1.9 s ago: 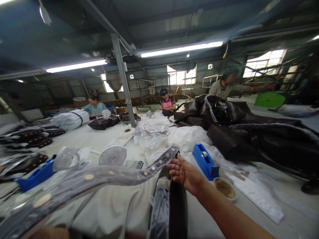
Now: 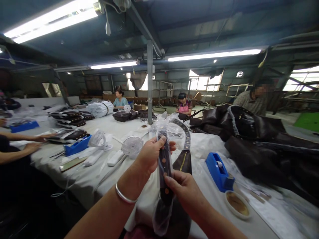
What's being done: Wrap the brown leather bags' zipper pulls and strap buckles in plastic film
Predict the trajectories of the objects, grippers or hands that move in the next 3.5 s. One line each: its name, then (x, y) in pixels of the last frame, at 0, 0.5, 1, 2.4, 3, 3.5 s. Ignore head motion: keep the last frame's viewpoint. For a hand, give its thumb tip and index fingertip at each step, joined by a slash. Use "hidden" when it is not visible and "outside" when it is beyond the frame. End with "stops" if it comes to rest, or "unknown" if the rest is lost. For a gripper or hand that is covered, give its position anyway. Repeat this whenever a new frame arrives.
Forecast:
brown leather bag with studded strap: (177, 196) (177, 180) (176, 192) (180, 168) (180, 167) (179, 170)
left hand: (167, 137)/(169, 141) (166, 161)/(165, 167) (167, 169)/(170, 170) (167, 181)/(170, 186) (165, 173)/(168, 185) (172, 187)/(176, 181)
right hand: (163, 176)/(164, 187) (171, 178)/(170, 184) (179, 167)/(177, 181) (171, 181)/(164, 176) (173, 178)/(167, 170) unknown

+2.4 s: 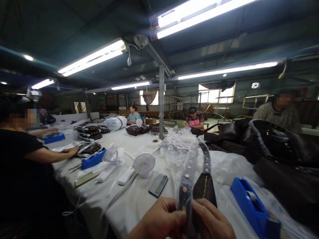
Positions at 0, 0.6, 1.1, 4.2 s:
left hand: (190, 216)/(193, 223) (187, 205)/(191, 221) (197, 225)/(201, 218) unknown
right hand: (194, 216)/(185, 207) (196, 211)/(188, 199) unknown

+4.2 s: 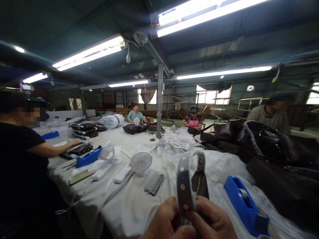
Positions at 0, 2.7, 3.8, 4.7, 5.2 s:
brown leather bag with studded strap: (199, 199) (202, 198) (200, 234) (205, 233) (206, 233)
right hand: (187, 213)/(181, 213) (189, 218)/(185, 216) (204, 207)/(201, 212) (201, 197)/(200, 206) (204, 200)/(203, 209)

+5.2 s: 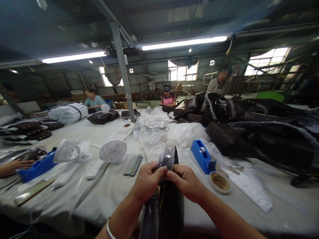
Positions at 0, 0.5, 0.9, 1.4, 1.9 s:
brown leather bag with studded strap: (168, 199) (166, 208) (166, 205) (161, 201) (152, 205)
left hand: (167, 168)/(167, 173) (162, 180)/(162, 182) (160, 210)/(159, 216) (155, 229)/(164, 232) (150, 230)/(151, 219)
right hand: (167, 173)/(167, 180) (168, 169)/(169, 177) (169, 172)/(171, 180) (168, 179)/(167, 190) (158, 215)/(163, 221)

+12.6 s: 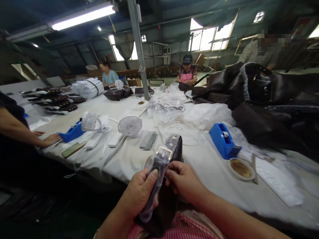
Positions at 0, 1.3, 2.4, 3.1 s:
brown leather bag with studded strap: (163, 189) (147, 201) (151, 198) (152, 197)
left hand: (157, 169)/(161, 181) (158, 182)/(158, 195) (164, 184)/(169, 195) (163, 185)/(166, 196)
right hand: (164, 170)/(165, 176) (151, 178)/(151, 182) (153, 182)/(149, 173) (158, 176)/(158, 186)

